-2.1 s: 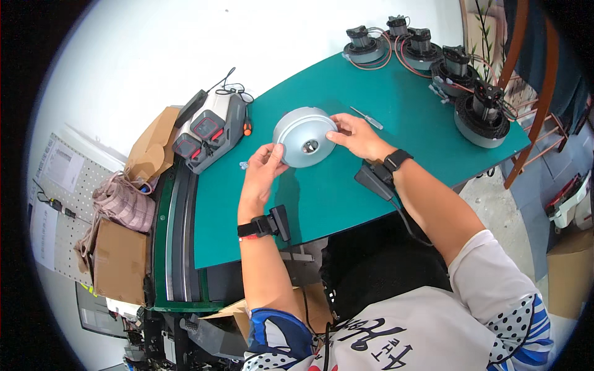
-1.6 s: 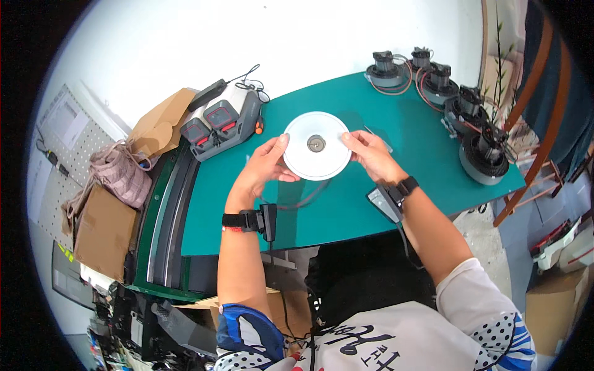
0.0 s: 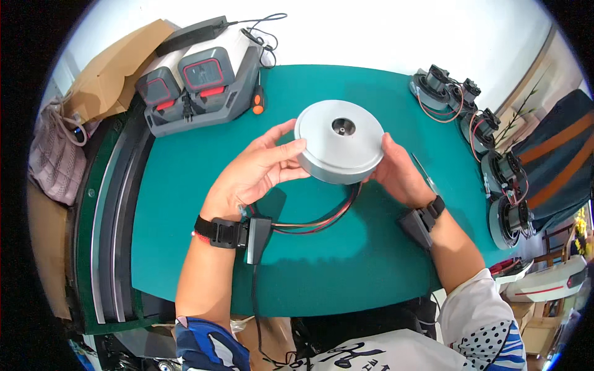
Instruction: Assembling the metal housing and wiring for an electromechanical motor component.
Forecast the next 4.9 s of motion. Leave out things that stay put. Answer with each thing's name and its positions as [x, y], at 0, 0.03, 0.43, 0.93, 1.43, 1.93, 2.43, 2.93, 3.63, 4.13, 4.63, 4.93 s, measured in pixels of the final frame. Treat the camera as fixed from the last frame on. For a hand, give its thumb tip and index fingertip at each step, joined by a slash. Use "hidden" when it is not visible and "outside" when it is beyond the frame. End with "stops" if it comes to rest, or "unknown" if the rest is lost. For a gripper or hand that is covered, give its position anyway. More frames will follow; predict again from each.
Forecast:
vacuum motor with silver housing and wires: [340, 141] [340, 143] [341, 143] [341, 146] [329, 148] [323, 159] [325, 160] [317, 167] [324, 160] [322, 163] [330, 165] [332, 170]
small clear-handled screwdriver: [424, 173] [424, 173] [424, 173] [424, 173] [424, 173] [425, 173] [400, 140] [414, 141] [426, 142] [433, 172] stops
left hand: [305, 139]/[308, 133] [307, 143]/[309, 134] [295, 132]/[305, 140] [310, 160]/[300, 168] [280, 133]/[292, 140] [281, 150]/[293, 162] [288, 145]/[299, 139] [284, 142]/[298, 141] [286, 145]/[298, 139] [288, 152]/[297, 138] [281, 151]/[299, 149] [284, 144]/[301, 142]
right hand: [381, 133]/[354, 145] [381, 135]/[353, 146] [377, 127]/[353, 134] [388, 129]/[371, 141] [376, 167]/[373, 148] [419, 177]/[427, 167] [416, 141]/[415, 134] [356, 149]/[357, 142] [429, 143]/[432, 145] [383, 170]/[379, 154] [378, 142]/[358, 140] [381, 146]/[360, 146]

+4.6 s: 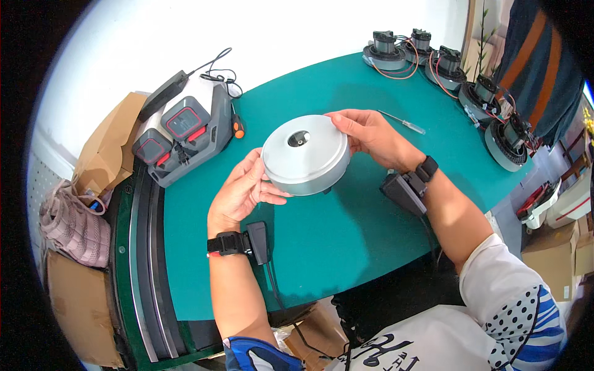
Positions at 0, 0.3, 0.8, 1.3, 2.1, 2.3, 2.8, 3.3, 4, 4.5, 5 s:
vacuum motor with silver housing and wires: [305, 154] [309, 157] [308, 159] [318, 155] [331, 141] [320, 158] [326, 161] [316, 157] [320, 165] [317, 160] [313, 157]
left hand: [259, 157]/[278, 152] [259, 151]/[279, 146] [260, 154]/[278, 159] [281, 160]/[290, 139] [278, 143]/[291, 135] [271, 142]/[295, 147] [287, 153]/[293, 143] [292, 169]/[281, 138] [281, 169]/[286, 157] [275, 146]/[302, 157] [276, 161]/[297, 151]
right hand: [334, 117]/[323, 124] [339, 119]/[328, 129] [344, 126]/[329, 130] [351, 118]/[334, 129] [355, 104]/[335, 118] [347, 114]/[329, 126] [351, 140]/[342, 148] [340, 170]/[333, 126] [354, 181]/[338, 130] [347, 183]/[343, 133] [355, 181]/[334, 140]

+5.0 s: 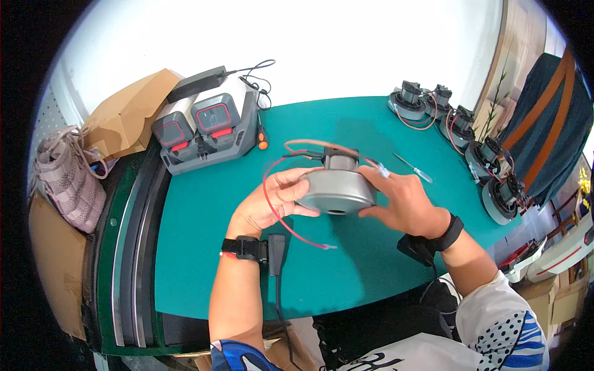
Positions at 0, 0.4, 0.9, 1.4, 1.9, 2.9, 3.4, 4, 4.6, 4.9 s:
vacuum motor with silver housing and wires: [338, 184] [342, 182] [348, 201] [354, 202] [357, 201] [351, 200] [355, 201] [352, 203] [353, 205] [365, 210]
small clear-handled screwdriver: [414, 169] [414, 169] [414, 169] [414, 169] [416, 170] [386, 163] stops
left hand: [305, 179]/[322, 175] [321, 202]/[324, 173] [328, 233]/[329, 174] [319, 205]/[320, 179] [323, 209]/[324, 184] [307, 199]/[311, 171] [326, 190]/[327, 178] [312, 166]/[311, 178] [344, 158]/[323, 184] [353, 187]/[339, 180]
right hand: [369, 213]/[361, 172] [375, 206]/[366, 183] [387, 209]/[383, 202] [389, 193]/[382, 187] [422, 186]/[425, 171] [386, 284]/[374, 257] [410, 208]/[404, 208] [386, 188]/[369, 179] [386, 215]/[367, 184] [381, 251]/[389, 173]

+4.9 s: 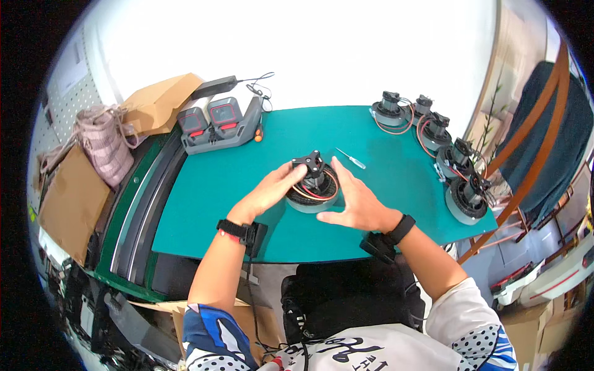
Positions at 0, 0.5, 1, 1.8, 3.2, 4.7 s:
vacuum motor with silver housing and wires: [312, 185] [302, 177] [305, 180] [404, 159] [397, 128] [397, 128]
small clear-handled screwdriver: [352, 159] [352, 159] [352, 159] [352, 159] [352, 159] [377, 159]
left hand: [302, 165]/[304, 165] [292, 160]/[278, 156] [285, 166]/[286, 166] [279, 169]/[280, 173] [292, 185]/[293, 185] [211, 361]/[210, 366]
right hand: [323, 220]/[338, 159] [289, 197]/[324, 150] [296, 186]/[319, 153] [400, 152]/[423, 135] [363, 167]/[367, 148] [391, 162]/[389, 159]

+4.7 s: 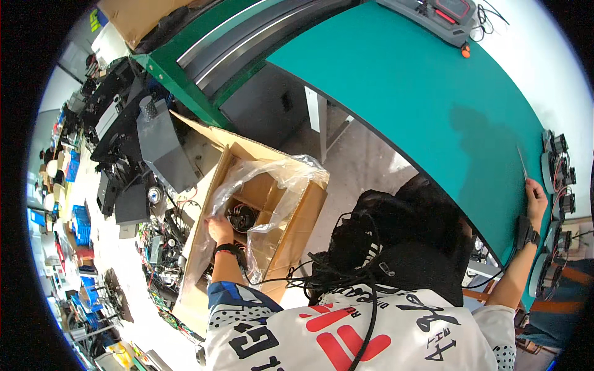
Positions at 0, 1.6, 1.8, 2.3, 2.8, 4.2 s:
small clear-handled screwdriver: [525, 173] [523, 173] [525, 171] [526, 174] [528, 174] [553, 202]
vacuum motor with silver housing and wires: [241, 218] hidden hidden hidden [453, 173] [495, 151]
left hand: [222, 214]/[216, 217] [284, 188]/[278, 178] [271, 198]/[267, 184] [224, 195]/[214, 162] [462, 185]/[481, 139] [512, 122]/[504, 122]
right hand: [528, 185]/[528, 180] [518, 190]/[519, 186] [517, 186]/[517, 182] [512, 178]/[511, 172] [507, 171]/[510, 168] [537, 183]/[539, 181]

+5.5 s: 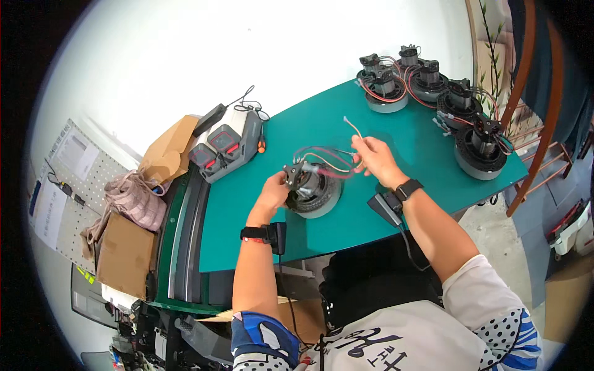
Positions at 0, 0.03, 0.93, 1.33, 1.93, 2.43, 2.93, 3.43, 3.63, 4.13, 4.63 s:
left hand: [294, 186]/[296, 179] [293, 186]/[295, 179] [297, 181]/[296, 185] [295, 181]/[295, 184] [299, 174]/[299, 183] [299, 176]/[299, 184] [298, 177]/[299, 184] [294, 177]/[294, 180] [278, 155]/[283, 153] [279, 123]/[284, 117] [273, 122]/[280, 113]
right hand: [355, 140]/[355, 148] [353, 141]/[353, 149] [353, 162]/[352, 140] [346, 147]/[348, 147] [359, 134]/[355, 149] [358, 136]/[355, 151] [358, 137]/[355, 151] [349, 152]/[350, 154] [337, 130]/[339, 125] [303, 111]/[305, 110] [294, 126]/[298, 126]

